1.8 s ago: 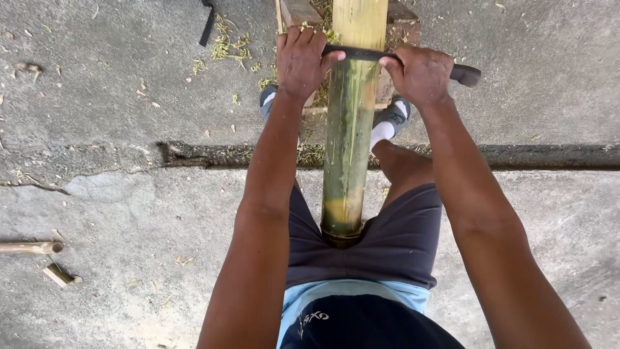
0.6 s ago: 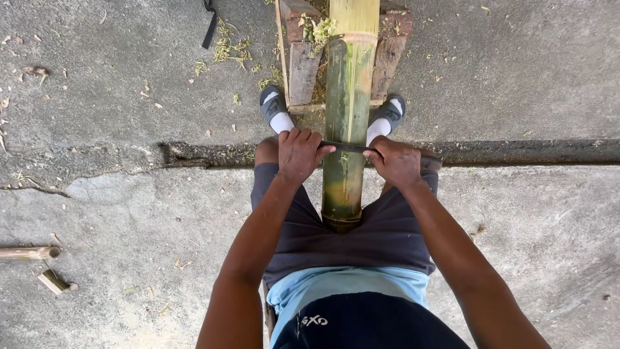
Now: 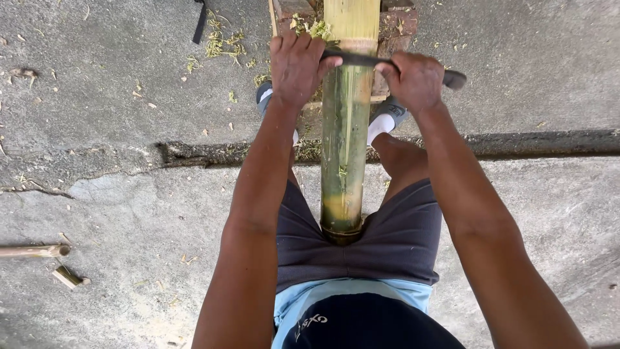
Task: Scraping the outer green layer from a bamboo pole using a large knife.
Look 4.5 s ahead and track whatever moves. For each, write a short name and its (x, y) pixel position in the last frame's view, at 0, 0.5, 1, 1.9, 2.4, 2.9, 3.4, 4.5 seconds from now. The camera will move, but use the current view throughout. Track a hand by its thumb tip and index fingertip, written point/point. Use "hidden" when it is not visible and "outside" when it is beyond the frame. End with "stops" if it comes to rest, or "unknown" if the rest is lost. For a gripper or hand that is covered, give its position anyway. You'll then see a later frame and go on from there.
large dark knife: (370, 61) (370, 63) (368, 113) (372, 38) (368, 88) (367, 155) (369, 50) (361, 93)
left hand: (345, 60)/(319, 54) (343, 63)/(317, 53) (339, 115)/(316, 106) (349, 34)/(320, 21) (340, 88)/(316, 84) (341, 156)/(319, 151) (346, 47)/(318, 43) (336, 90)/(311, 91)
right hand: (376, 63)/(397, 75) (373, 68)/(395, 76) (370, 116)/(390, 121) (378, 43)/(399, 54) (371, 90)/(391, 101) (371, 158)/(390, 162) (376, 54)/(394, 64) (369, 89)/(384, 104)

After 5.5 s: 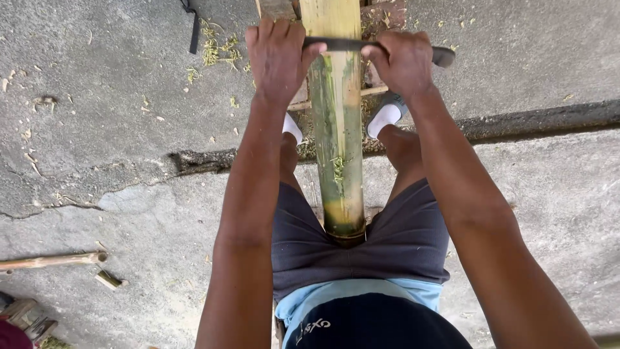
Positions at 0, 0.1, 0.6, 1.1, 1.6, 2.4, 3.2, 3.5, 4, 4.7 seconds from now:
large dark knife: (354, 46) (352, 41) (353, 93) (355, 153) (354, 115) (351, 51) (355, 79) (354, 69) (359, 160) (356, 74)
left hand: (326, 47)/(299, 44) (326, 43)/(300, 33) (327, 99)/(302, 95) (326, 159)/(305, 162) (327, 121)/(303, 120) (326, 54)/(295, 48) (329, 82)/(305, 78) (332, 69)/(308, 59) (334, 168)/(314, 168) (335, 76)/(314, 65)
right hand: (361, 50)/(386, 58) (365, 47)/(381, 51) (359, 95)/(380, 100) (360, 154)/(383, 156) (366, 117)/(383, 126) (358, 55)/(381, 61) (365, 77)/(383, 87) (365, 72)/(385, 79) (366, 157)/(386, 159) (364, 76)/(381, 82)

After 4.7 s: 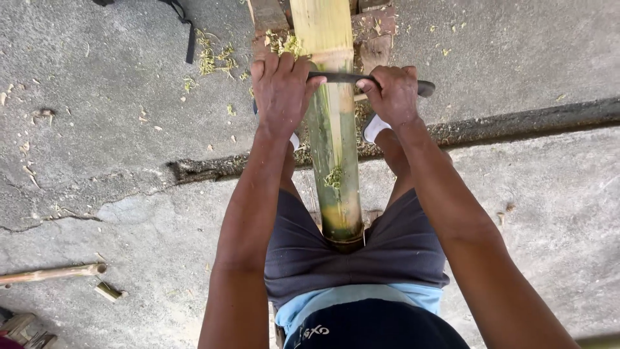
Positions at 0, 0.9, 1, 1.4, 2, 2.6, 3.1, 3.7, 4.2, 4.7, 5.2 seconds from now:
large dark knife: (347, 78) (344, 96) (344, 53) (347, 89) (356, 152) (352, 146) (345, 73) (355, 130) (350, 87) (351, 164) (351, 84)
left hand: (327, 81)/(306, 70) (322, 98)/(297, 95) (322, 54)/(294, 51) (328, 92)/(304, 85) (337, 154)/(315, 151) (331, 150)/(309, 149) (326, 76)/(301, 73) (336, 133)/(315, 128) (334, 88)/(311, 81) (336, 167)/(314, 168) (335, 91)/(313, 80)
right hand: (356, 80)/(372, 84) (357, 95)/(373, 107) (357, 57)/(371, 70) (357, 90)/(371, 100) (367, 150)/(383, 156) (364, 147)/(379, 154) (361, 73)/(376, 87) (368, 130)/(382, 138) (361, 94)/(379, 103) (367, 163)/(376, 170) (363, 90)/(379, 97)

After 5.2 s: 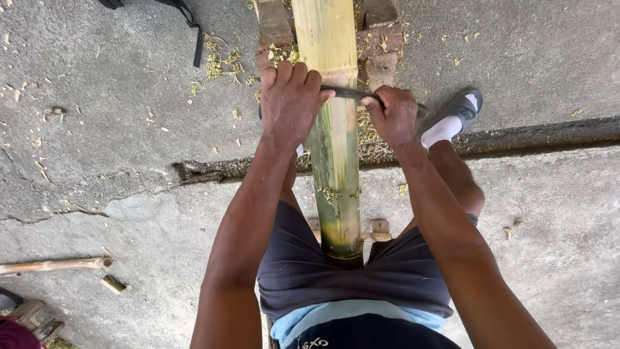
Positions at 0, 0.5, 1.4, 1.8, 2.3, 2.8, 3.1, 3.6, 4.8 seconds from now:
large dark knife: (350, 93) (347, 167) (349, 177) (345, 108) (349, 112) (354, 145) (357, 187) (364, 101) (354, 134)
left hand: (333, 99)/(311, 87) (334, 170)/(313, 169) (333, 178)/(313, 173) (327, 114)/(307, 103) (328, 118)/(308, 101) (336, 152)/(315, 142) (338, 195)/(320, 188) (334, 113)/(312, 103) (324, 139)/(308, 128)
right hand: (361, 99)/(378, 107) (365, 167)/(376, 178) (365, 177)/(377, 180) (365, 112)/(384, 119) (374, 109)/(389, 122) (374, 147)/(391, 153) (370, 188)/(390, 189) (377, 100)/(402, 104) (366, 136)/(400, 142)

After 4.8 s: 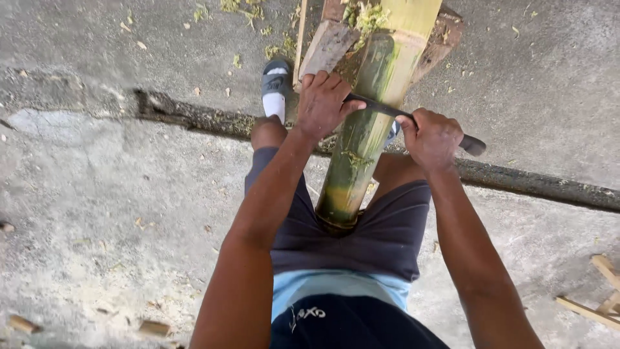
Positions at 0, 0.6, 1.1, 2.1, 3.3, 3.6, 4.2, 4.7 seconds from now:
large dark knife: (387, 110) (396, 100) (388, 112) (386, 133) (368, 187) (393, 105) (395, 74) (400, 49)
left hand: (366, 104)/(344, 92) (371, 99)/(349, 87) (362, 109)/(340, 101) (359, 129)/(336, 122) (344, 183)/(324, 178) (377, 100)/(352, 91) (392, 69)/(375, 51) (406, 40)/(392, 17)
right hand: (396, 115)/(418, 130) (408, 106)/(426, 122) (395, 116)/(416, 128) (393, 139)/(408, 152) (375, 190)/(388, 199) (401, 112)/(412, 124) (401, 80)/(405, 95) (400, 69)/(401, 81)

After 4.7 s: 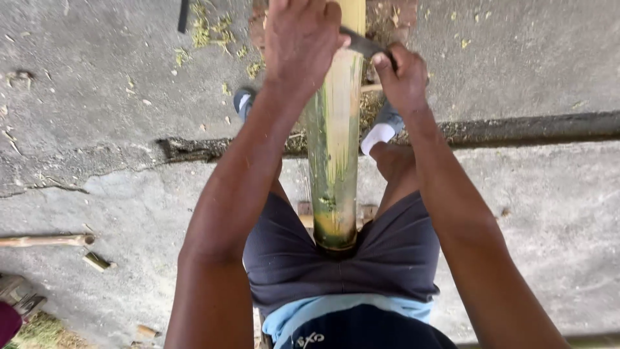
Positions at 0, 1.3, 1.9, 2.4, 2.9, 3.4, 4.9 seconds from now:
large dark knife: (360, 45) (357, 52) (347, 80) (349, 78) (350, 89) (356, 73) (359, 68)
left hand: (352, 44)/(325, 26) (345, 50)/(320, 33) (338, 77)/(310, 71) (335, 75)/(308, 74) (337, 88)/(311, 80) (338, 73)/(315, 59) (326, 72)/(298, 64)
right hand: (378, 59)/(384, 71) (367, 65)/(372, 77) (367, 89)/(371, 102) (366, 84)/(371, 96) (369, 93)/(370, 96) (368, 78)/(384, 88) (371, 69)/(395, 88)

